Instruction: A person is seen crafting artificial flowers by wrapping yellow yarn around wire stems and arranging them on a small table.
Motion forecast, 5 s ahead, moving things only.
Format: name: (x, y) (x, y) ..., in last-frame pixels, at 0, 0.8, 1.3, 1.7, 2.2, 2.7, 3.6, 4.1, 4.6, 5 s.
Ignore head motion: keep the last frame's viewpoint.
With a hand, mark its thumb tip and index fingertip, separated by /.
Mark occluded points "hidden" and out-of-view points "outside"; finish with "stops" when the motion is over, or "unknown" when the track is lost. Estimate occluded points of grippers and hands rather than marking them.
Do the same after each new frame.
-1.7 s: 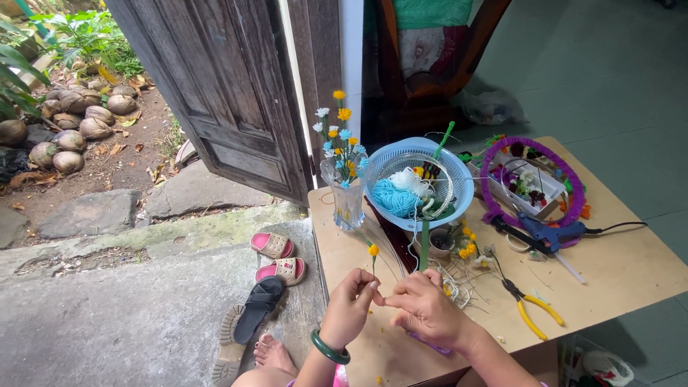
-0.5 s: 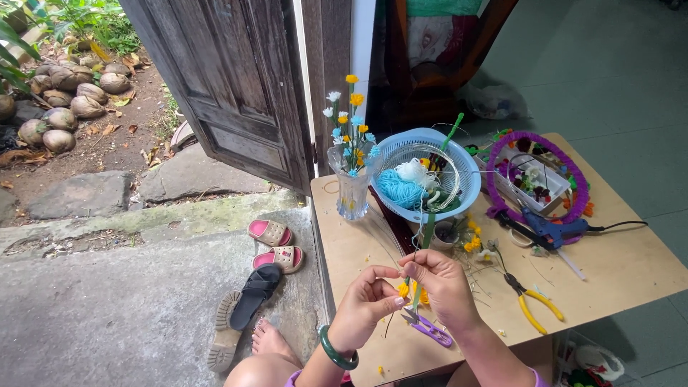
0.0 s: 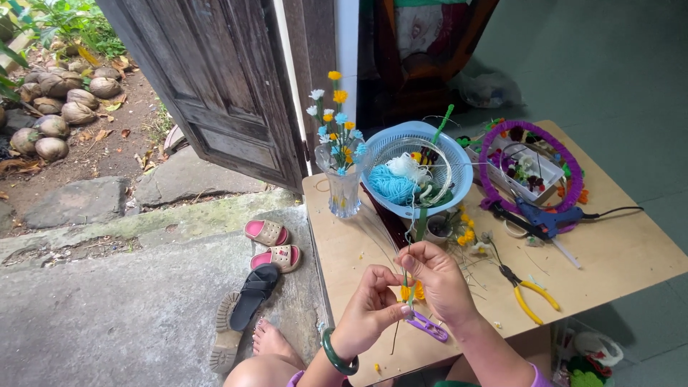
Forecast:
purple thread snips: (427, 326) (416, 316) (431, 304) (415, 298) (406, 299) (401, 300) hidden hidden hidden hidden
yellow yarn flower on wire stem: (405, 284) (392, 281) (385, 277) (386, 280) (387, 282) (389, 286) (394, 292) stops
yellow yarn flower on wire stem: (404, 298) (393, 294) (385, 290) (384, 295) (384, 295) (386, 298) (389, 305) stops
left hand: (406, 312)/(395, 280) (384, 300)/(400, 279) (387, 298)/(394, 282) (385, 302)/(394, 287) (385, 302)/(395, 286) (386, 305)/(397, 290) (388, 314)/(402, 298) stops
right hand: (405, 260)/(400, 257) (426, 327)/(419, 308) (446, 310)/(434, 294) (420, 302)/(410, 302) (413, 305)/(407, 302) (409, 306)/(403, 304) (405, 310)/(405, 310) stops

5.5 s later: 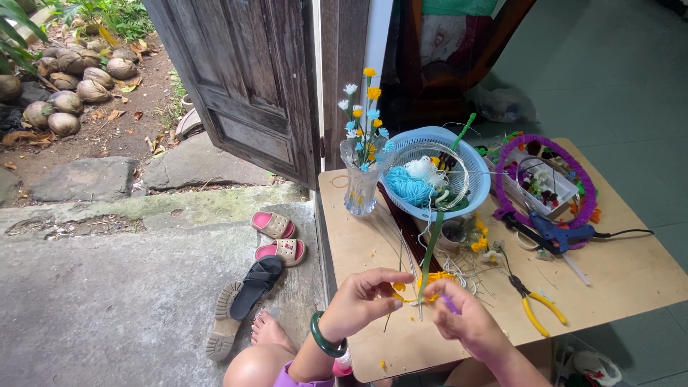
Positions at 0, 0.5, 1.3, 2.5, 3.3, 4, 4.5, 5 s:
purple thread snips: (447, 302) (448, 293) (418, 313) (430, 308) (445, 310) (434, 361) (436, 314) (423, 313)
yellow yarn flower on wire stem: (400, 284) (412, 284) (391, 280) (410, 301) (396, 276) (382, 254) stops
yellow yarn flower on wire stem: (396, 299) (403, 311) (400, 275) (400, 275) (400, 275) (400, 275) (406, 281) (411, 294)
left hand: (397, 307)/(408, 281) (403, 317)/(412, 267) (393, 291)/(380, 245) (408, 310)/(408, 302) (391, 284)/(397, 275) (402, 277)/(392, 274) (404, 288)/(404, 286) (406, 301)/(409, 295)
right hand: (438, 311)/(425, 294) (437, 291)/(418, 271) (389, 318)/(388, 298) (421, 315)/(418, 306) (448, 321)/(430, 303) (420, 370)/(424, 366) (407, 318)/(407, 299) (400, 316)/(401, 315)

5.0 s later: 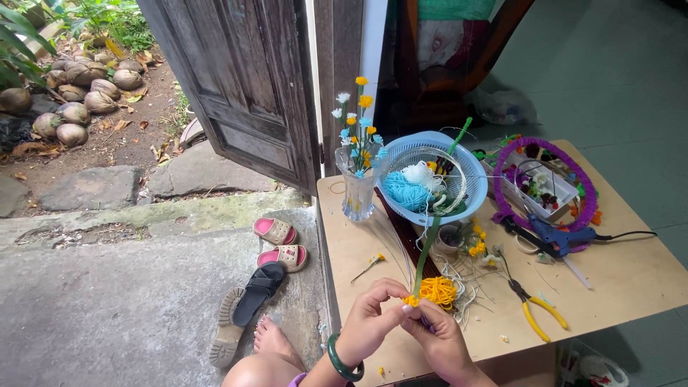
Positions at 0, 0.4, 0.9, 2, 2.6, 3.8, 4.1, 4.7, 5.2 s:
purple thread snips: (424, 320) (429, 316) (420, 310) (425, 311) (420, 312) (436, 324) (435, 331) (435, 333) (458, 318)
yellow yarn flower on wire stem: (411, 301) (408, 297) (409, 300) (412, 302) (407, 307) (411, 317) (413, 323) (412, 325) (402, 301)
left hand: (406, 308)/(409, 302) (403, 303)/(405, 297) (405, 308)/(407, 301) (409, 310)/(410, 303) (409, 314)/(410, 312) (407, 325)/(408, 321) (410, 331)/(409, 327) (410, 333)/(409, 332) (400, 311)/(406, 300)
right hand: (401, 323)/(402, 322) (430, 318)/(420, 310) (418, 321)/(414, 309) (422, 320)/(420, 310) (422, 321)/(420, 316) (426, 332)/(427, 325) (422, 339)/(422, 329) (422, 337)/(423, 334) (431, 317)/(427, 299)

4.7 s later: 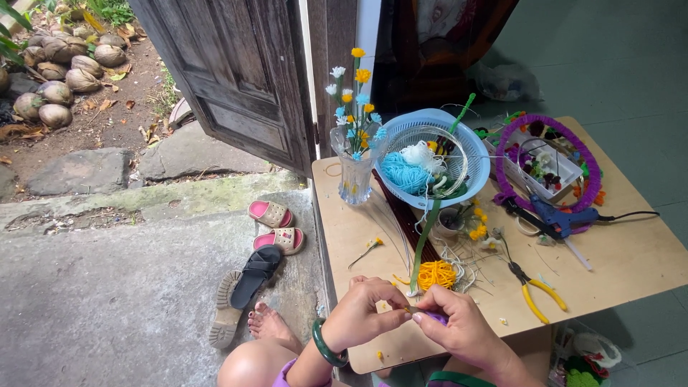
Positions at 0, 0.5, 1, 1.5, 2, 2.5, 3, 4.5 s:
purple thread snips: (431, 316) (454, 301) (431, 304) (429, 299) (427, 295) (429, 304) (426, 308) (429, 311)
yellow yarn flower on wire stem: (407, 310) (397, 285) (394, 283) (399, 278) (393, 288) (402, 290) (403, 297) (394, 298)
left hand: (405, 317)/(404, 316) (395, 295)/(402, 284) (393, 294)/(390, 275) (402, 298)/(400, 277) (394, 296)/(386, 291) (402, 300)/(402, 293) (401, 307)/(402, 301) (381, 272)/(388, 278)
right hand: (418, 320)/(418, 318) (427, 300)/(423, 282) (402, 305)/(404, 307) (405, 301)/(403, 302) (424, 299)/(412, 288) (415, 312)/(418, 295) (412, 315)/(414, 299) (404, 314)/(404, 312)

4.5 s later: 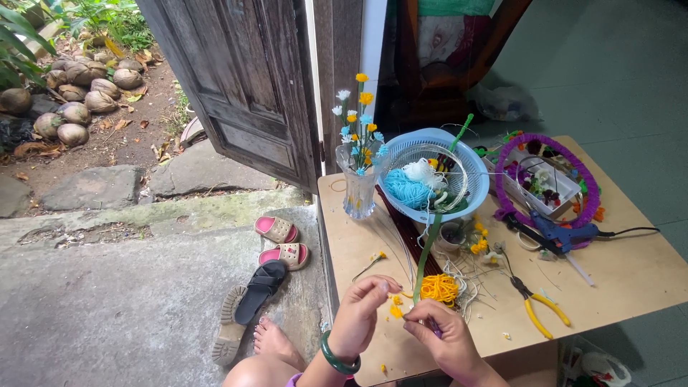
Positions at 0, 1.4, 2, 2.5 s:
purple thread snips: (433, 326) (432, 317) (451, 335) (490, 305)
yellow yarn flower on wire stem: (398, 313) (401, 292) (363, 265) (383, 261)
left hand: (385, 287)/(392, 292) (406, 306)/(402, 298) (366, 278)/(365, 265) (368, 270)/(369, 269)
right hand: (408, 329)/(408, 327) (408, 319)/(411, 321) (441, 344)/(437, 322) (481, 307)/(490, 295)

